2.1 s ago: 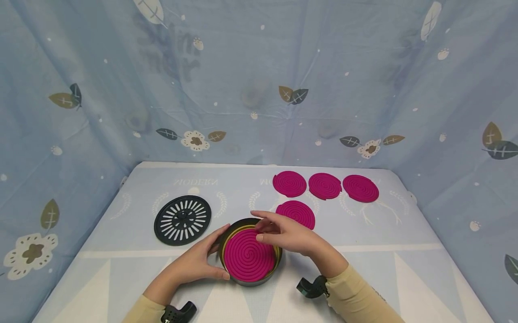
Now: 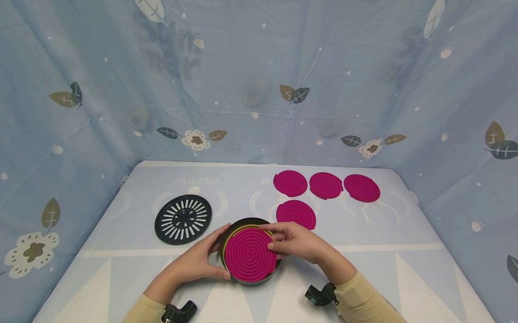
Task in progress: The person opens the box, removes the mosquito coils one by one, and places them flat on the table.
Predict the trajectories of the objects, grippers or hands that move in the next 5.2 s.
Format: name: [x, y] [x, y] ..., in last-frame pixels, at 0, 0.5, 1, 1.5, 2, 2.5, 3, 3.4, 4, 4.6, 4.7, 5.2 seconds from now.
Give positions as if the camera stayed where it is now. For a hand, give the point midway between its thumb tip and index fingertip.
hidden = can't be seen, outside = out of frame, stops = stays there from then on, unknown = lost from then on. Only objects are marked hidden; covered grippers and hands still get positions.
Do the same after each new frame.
magenta spiral mosquito coil: [250, 256] [251, 254] [254, 248] [266, 238] [284, 232] [303, 228] [318, 226] [331, 221] [339, 218] stops
right hand: [260, 240] [262, 238] [266, 232] [281, 226] [300, 223] [320, 222] [338, 223] [350, 220] [356, 220] [359, 221] stops

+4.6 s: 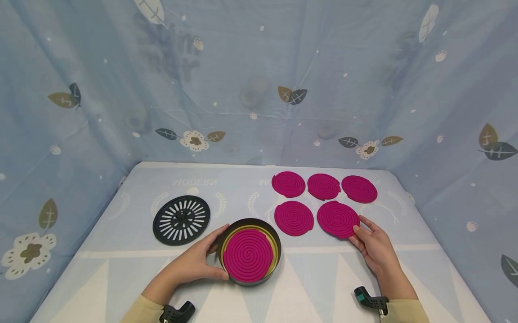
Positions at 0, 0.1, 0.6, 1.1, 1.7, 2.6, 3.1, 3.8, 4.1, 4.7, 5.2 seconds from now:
right hand: [356, 221] [357, 221] [360, 222] [366, 223] [366, 225] [367, 222] [348, 211] [298, 211] [284, 215] [254, 227] [244, 232]

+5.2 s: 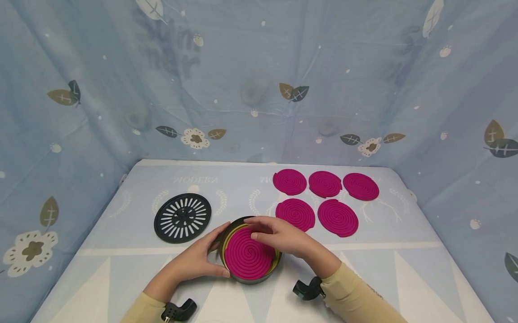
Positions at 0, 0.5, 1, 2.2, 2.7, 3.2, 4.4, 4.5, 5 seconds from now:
magenta spiral mosquito coil: [249, 253] [249, 253] [249, 253] [249, 253] [249, 253] [250, 252] [275, 235] [279, 233] [295, 229]
right hand: [245, 230] [246, 228] [248, 223] [257, 229] [256, 237] [257, 237] [288, 221] [291, 221] [309, 219]

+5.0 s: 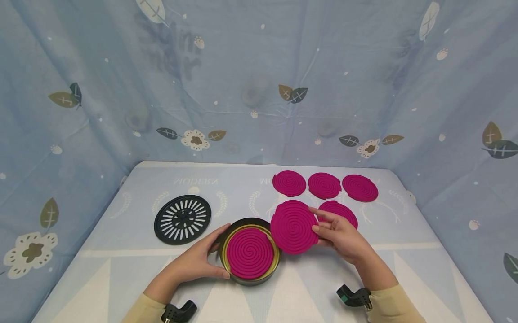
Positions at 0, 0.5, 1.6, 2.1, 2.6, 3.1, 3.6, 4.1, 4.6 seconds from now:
magenta spiral mosquito coil: [295, 230] [314, 224] [352, 216] [366, 216] [379, 216] [381, 220] stops
right hand: [309, 220] [330, 217] [369, 215] [383, 217] [396, 219] [399, 222] [399, 222] [404, 225] [412, 228]

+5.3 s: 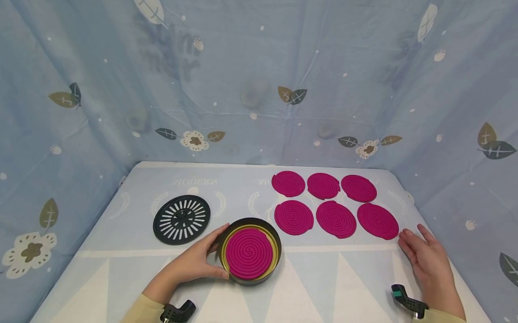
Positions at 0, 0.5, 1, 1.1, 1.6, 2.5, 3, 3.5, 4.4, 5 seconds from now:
right hand: [412, 227] [392, 212] [345, 204] [338, 204] [314, 207] [275, 218] [258, 226] [246, 230] [247, 225] [252, 221]

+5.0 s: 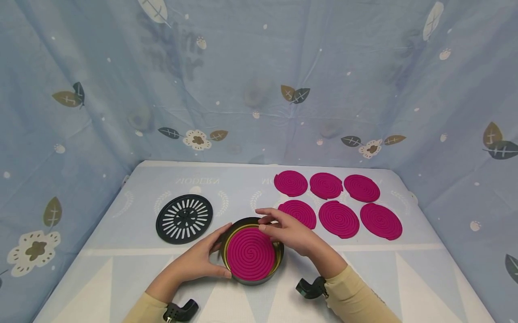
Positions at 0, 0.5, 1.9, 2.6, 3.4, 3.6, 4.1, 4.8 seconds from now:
magenta spiral mosquito coil: [251, 255] [253, 253] [262, 238] [278, 235] [297, 237] [302, 238] [312, 240] [309, 258]
right hand: [255, 221] [261, 226] [275, 223] [292, 222] [313, 227] [317, 228] [329, 231] [323, 245]

